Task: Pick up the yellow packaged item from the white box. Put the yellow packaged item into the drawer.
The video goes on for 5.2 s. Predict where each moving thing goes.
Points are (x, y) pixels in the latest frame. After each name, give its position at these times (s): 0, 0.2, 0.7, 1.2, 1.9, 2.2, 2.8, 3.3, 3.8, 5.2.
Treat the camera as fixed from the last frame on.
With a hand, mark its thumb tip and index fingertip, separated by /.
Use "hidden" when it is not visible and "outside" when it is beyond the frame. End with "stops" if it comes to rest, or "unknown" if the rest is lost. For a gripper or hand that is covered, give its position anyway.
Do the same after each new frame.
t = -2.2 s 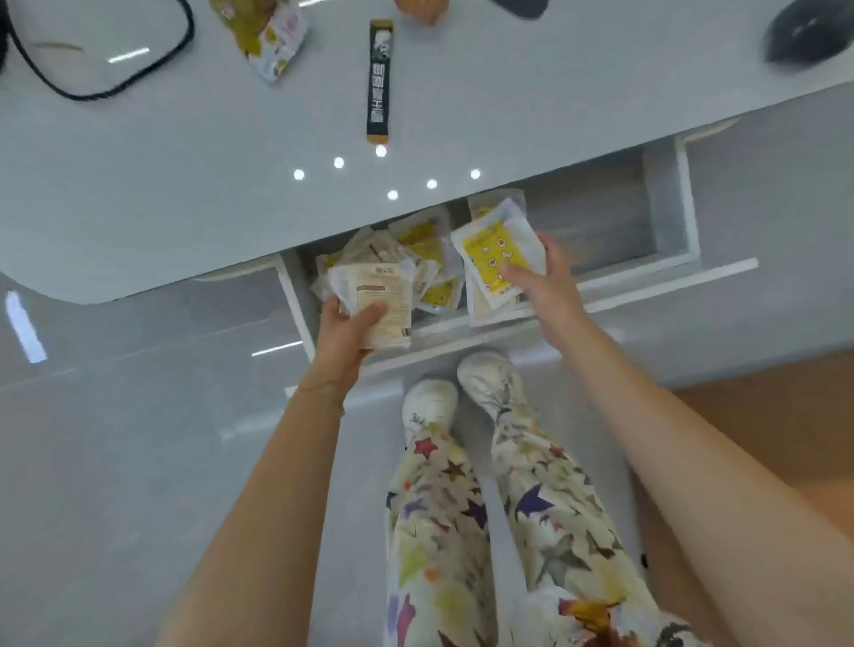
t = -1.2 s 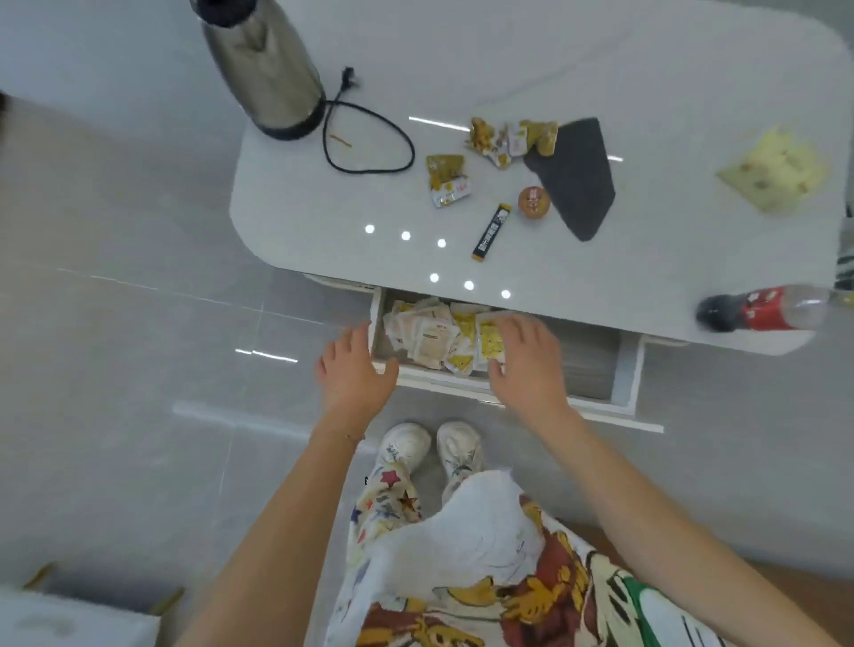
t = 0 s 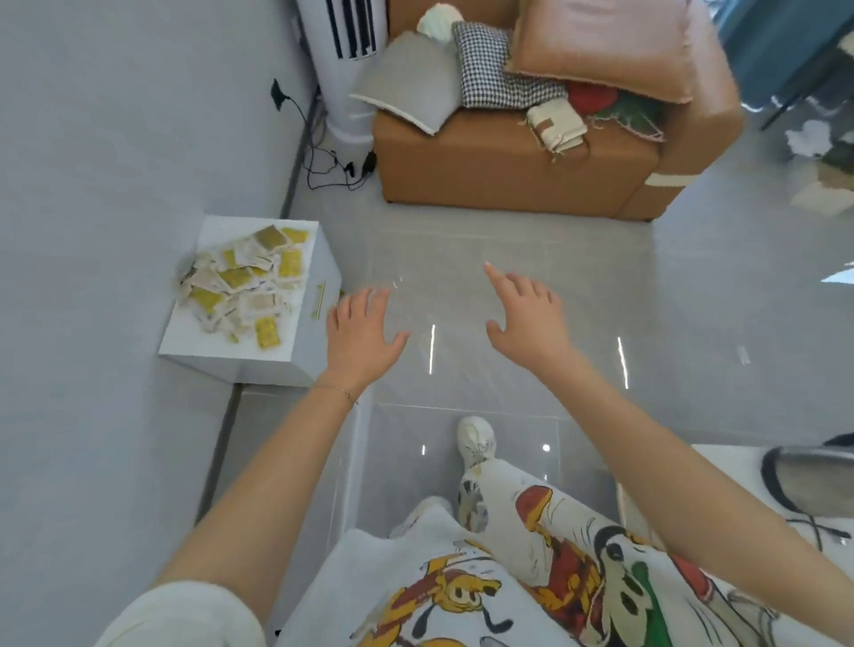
bunch of beige-backed packets: hidden hidden hidden (180, 263) (180, 263) (180, 263) (182, 268) (183, 275) (195, 290) (219, 392)
bunch of dark yellow packets: (271, 237) (271, 237) (271, 237) (271, 237) (271, 237) (264, 240) (281, 254) (273, 263) (278, 267) (178, 332)
left hand: (404, 327)/(383, 284) (370, 288)/(342, 254) (290, 265)/(251, 252) (197, 255)/(161, 251) (172, 269)/(157, 293) (176, 298)/(173, 322) (189, 272)/(173, 307) (177, 290)/(173, 299) (188, 310)/(185, 307) (223, 424)/(219, 436)
right hand: (491, 319)/(494, 260) (447, 267)/(435, 216) (353, 199)/(325, 171) (267, 171)/(250, 151) (235, 193)/(226, 186) (235, 232)/(237, 218) (269, 254)/(260, 234) (256, 257)/(254, 230) (262, 263)/(262, 245) (164, 320)/(138, 313)

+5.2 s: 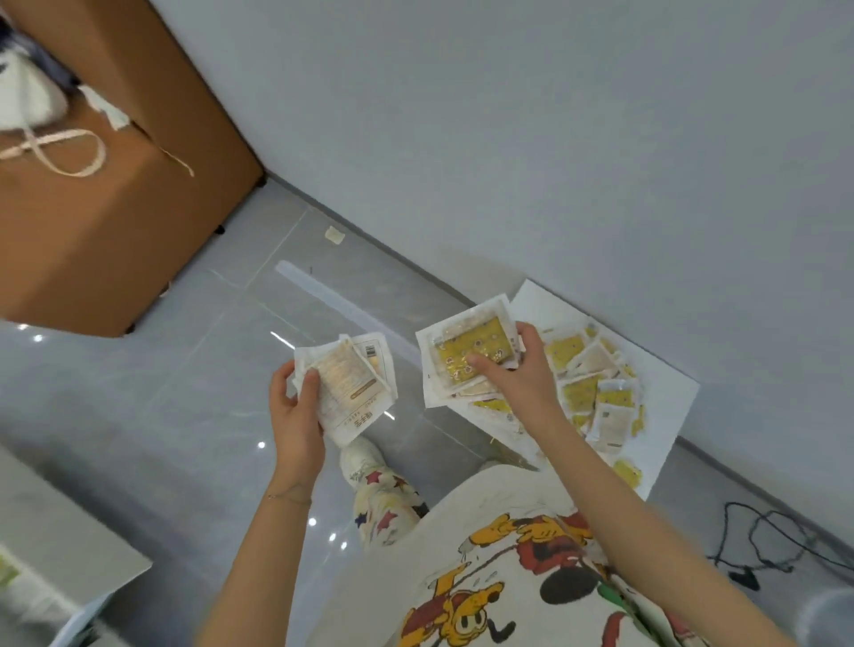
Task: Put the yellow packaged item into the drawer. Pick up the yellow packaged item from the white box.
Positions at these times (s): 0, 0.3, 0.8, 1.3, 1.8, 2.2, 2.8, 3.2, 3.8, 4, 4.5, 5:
bunch of beige-backed packets: (347, 383) (164, 424) outside outside outside outside outside (12, 600) outside outside hidden hidden
bunch of dark yellow packets: (471, 350) (295, 347) (22, 370) outside outside outside outside outside outside outside hidden hidden
left hand: (313, 372)/(305, 361) (125, 424)/(119, 415) outside outside outside outside outside (24, 609)/(36, 616) outside outside outside outside
right hand: (468, 356)/(499, 326) (273, 357)/(305, 321) outside/(6, 340) outside outside outside outside outside outside outside outside outside

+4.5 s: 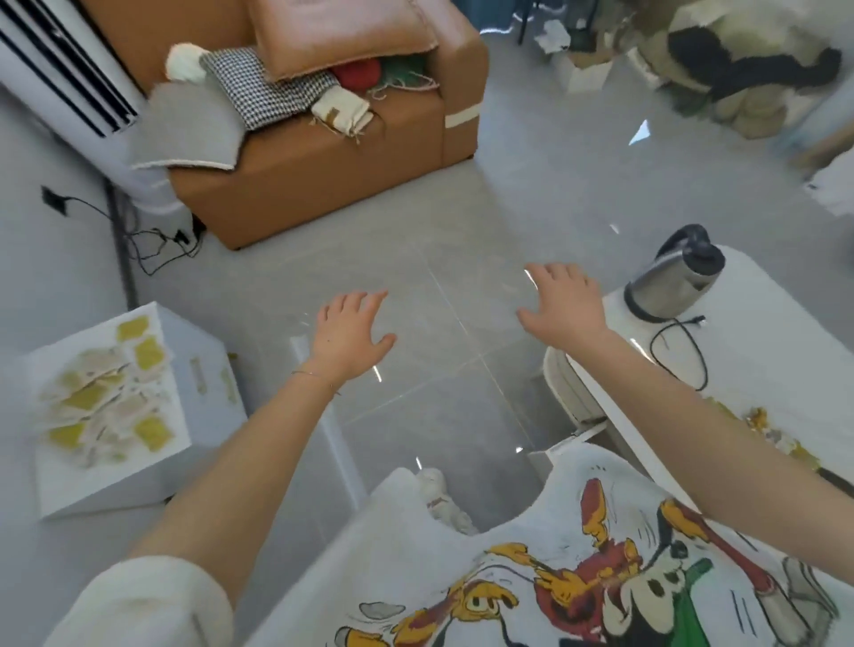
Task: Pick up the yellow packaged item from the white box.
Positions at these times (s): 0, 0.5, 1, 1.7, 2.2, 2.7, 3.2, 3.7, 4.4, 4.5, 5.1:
bunch of beige-backed packets: hidden hidden hidden (126, 414) (126, 414) (126, 414) (125, 416) (125, 413) (66, 455) (60, 456) (74, 511)
bunch of beige and yellow packets: hidden (94, 365) (94, 365) (94, 365) (94, 365) (92, 367) (84, 375) (87, 379) (45, 363) (43, 370) (19, 459)
left hand: (393, 330)/(381, 288) (197, 345)/(164, 317) (79, 348)/(27, 341) (3, 425)/outside (78, 418)/(67, 450) (100, 424)/(78, 458) (125, 409)/(103, 444) (117, 414)/(106, 433) (62, 458)/(54, 476) (57, 458)/(51, 478) (68, 514)/(71, 540)
right hand: (521, 308)/(528, 266) (282, 272)/(270, 228) (127, 262)/(88, 243) (14, 327)/outside (83, 353)/(73, 339) (109, 366)/(85, 358) (91, 376)/(86, 366) (93, 379)/(72, 366) (45, 366)/(39, 354) (42, 373)/(36, 362) (11, 464)/outside

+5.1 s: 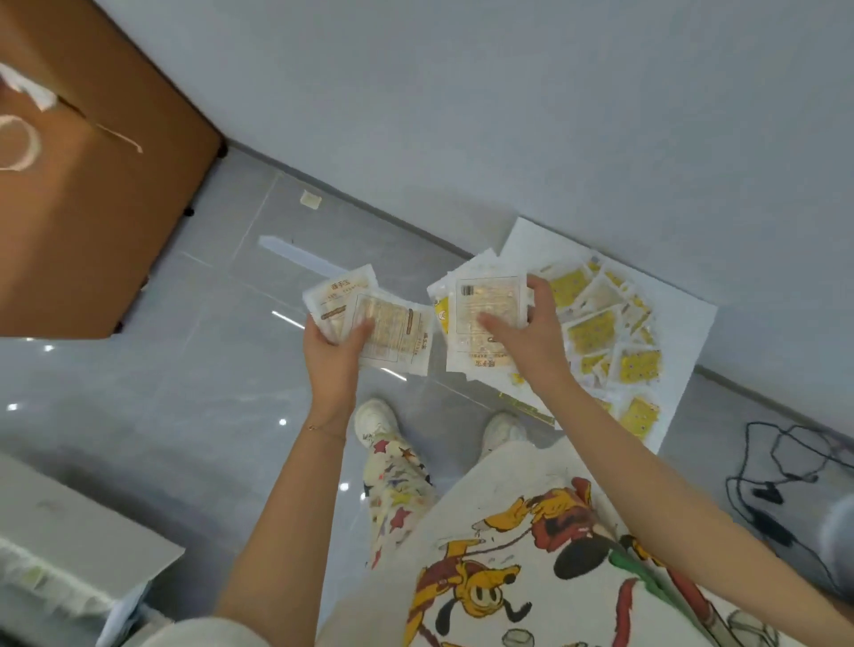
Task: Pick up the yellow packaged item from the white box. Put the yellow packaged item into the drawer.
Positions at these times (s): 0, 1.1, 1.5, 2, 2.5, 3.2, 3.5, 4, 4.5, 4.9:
bunch of beige-backed packets: (376, 323) outside outside outside outside (35, 568) (42, 574) (42, 574) (42, 574) hidden
bunch of beige and yellow packets: (483, 319) outside outside outside outside outside outside outside hidden hidden
left hand: (372, 322)/(350, 305) outside outside outside outside (9, 590)/(11, 614) outside outside outside outside
right hand: (481, 314)/(514, 281) outside outside outside outside outside outside outside outside outside

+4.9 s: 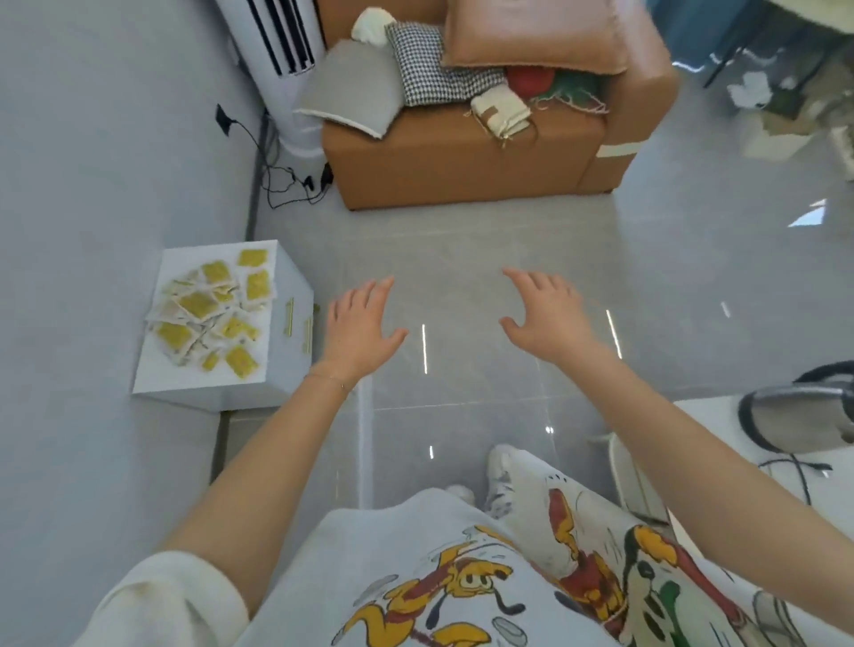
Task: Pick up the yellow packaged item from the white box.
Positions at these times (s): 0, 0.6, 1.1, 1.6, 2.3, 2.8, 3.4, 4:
bunch of yellow packets: (240, 360) (240, 360) (240, 360) (240, 360) (240, 360) (243, 355) (248, 325) (232, 323)
bunch of yellow packets: (258, 284) (258, 284) (258, 284) (258, 284) (258, 284) (255, 281) (246, 270) (218, 260)
left hand: (402, 323)/(385, 273) (286, 280)/(240, 260) (216, 289)/(164, 281) (159, 294)/(112, 297) (234, 333)/(206, 357) (248, 345)/(226, 370) (248, 321)/(239, 335) (229, 323)/(226, 331)
right hand: (504, 316)/(509, 266) (354, 212)/(330, 178) (259, 192)/(229, 167) (193, 186)/(174, 165) (234, 259)/(223, 240) (255, 281)/(240, 250) (246, 271)/(242, 255) (216, 261)/(209, 247)

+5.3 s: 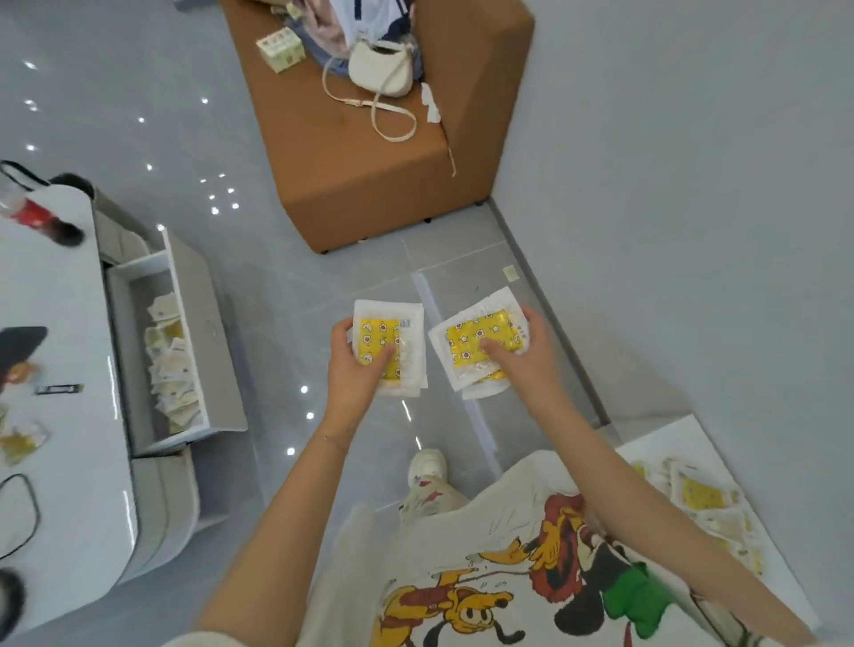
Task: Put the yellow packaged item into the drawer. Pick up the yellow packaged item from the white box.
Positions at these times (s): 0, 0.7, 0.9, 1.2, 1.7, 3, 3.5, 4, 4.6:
bunch of yellow packets: (388, 347) (181, 320) (154, 312) (124, 328) (68, 357) (161, 375) (157, 372) (157, 372) hidden
bunch of yellow packets: (480, 343) (244, 261) (204, 238) (140, 218) (75, 225) (157, 334) (138, 327) (138, 327) hidden
left hand: (391, 345)/(363, 320) (178, 314)/(138, 317) (148, 304)/(116, 318) (116, 320)/(87, 341) (57, 351)/(45, 374) (162, 377)/(151, 391) (35, 372)/(14, 404) outside outside
right hand: (484, 345)/(508, 314) (243, 259)/(249, 225) (203, 237)/(203, 207) (141, 218)/(135, 191) (71, 225)/(71, 204) (156, 325)/(140, 315) outside outside outside

